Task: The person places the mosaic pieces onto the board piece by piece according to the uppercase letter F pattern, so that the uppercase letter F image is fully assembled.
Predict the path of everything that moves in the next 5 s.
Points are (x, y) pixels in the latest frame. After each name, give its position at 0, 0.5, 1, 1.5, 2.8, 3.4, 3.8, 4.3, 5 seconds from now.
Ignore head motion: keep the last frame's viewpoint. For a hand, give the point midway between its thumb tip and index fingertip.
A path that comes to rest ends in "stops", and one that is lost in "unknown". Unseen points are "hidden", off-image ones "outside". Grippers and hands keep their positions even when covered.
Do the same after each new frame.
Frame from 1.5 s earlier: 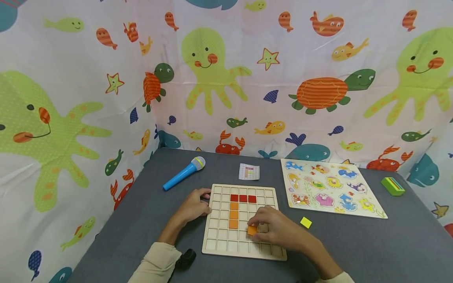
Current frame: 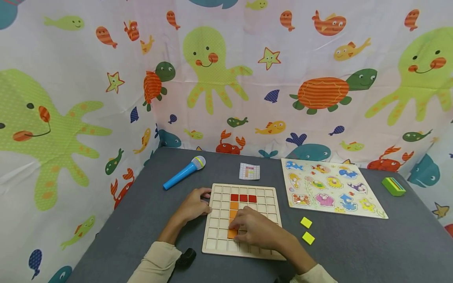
right hand: (233, 234) (234, 233) (241, 231) (256, 231) (295, 230) (301, 231) stops

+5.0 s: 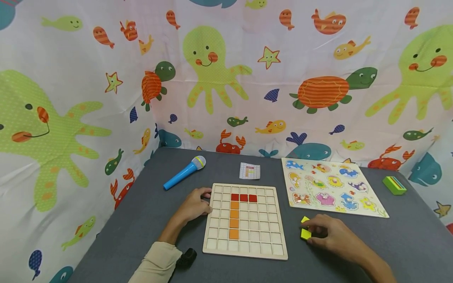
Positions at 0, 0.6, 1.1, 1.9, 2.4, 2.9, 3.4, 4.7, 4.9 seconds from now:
yellow square mosaic tile: (306, 234) (296, 230) (285, 226) (267, 221) (255, 219) (248, 215) stops
right hand: (303, 233) (294, 228) (283, 224) (266, 221) (255, 219) (248, 215) (245, 213) (244, 214) (248, 213)

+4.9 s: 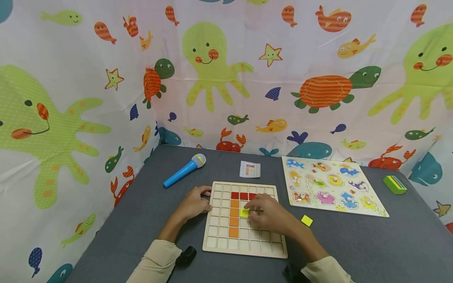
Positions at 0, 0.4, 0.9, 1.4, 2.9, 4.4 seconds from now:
yellow square mosaic tile: (306, 220) (306, 220) (306, 220) (306, 220) (307, 222) (289, 219)
right hand: (248, 212) (259, 212) (275, 212) (289, 215) (304, 221) (288, 217)

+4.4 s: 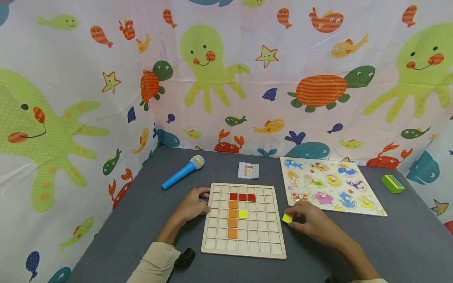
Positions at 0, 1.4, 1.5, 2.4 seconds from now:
yellow square mosaic tile: (287, 219) (258, 215) (257, 215) (252, 214)
right hand: (286, 218) (259, 215) (258, 214) (253, 215)

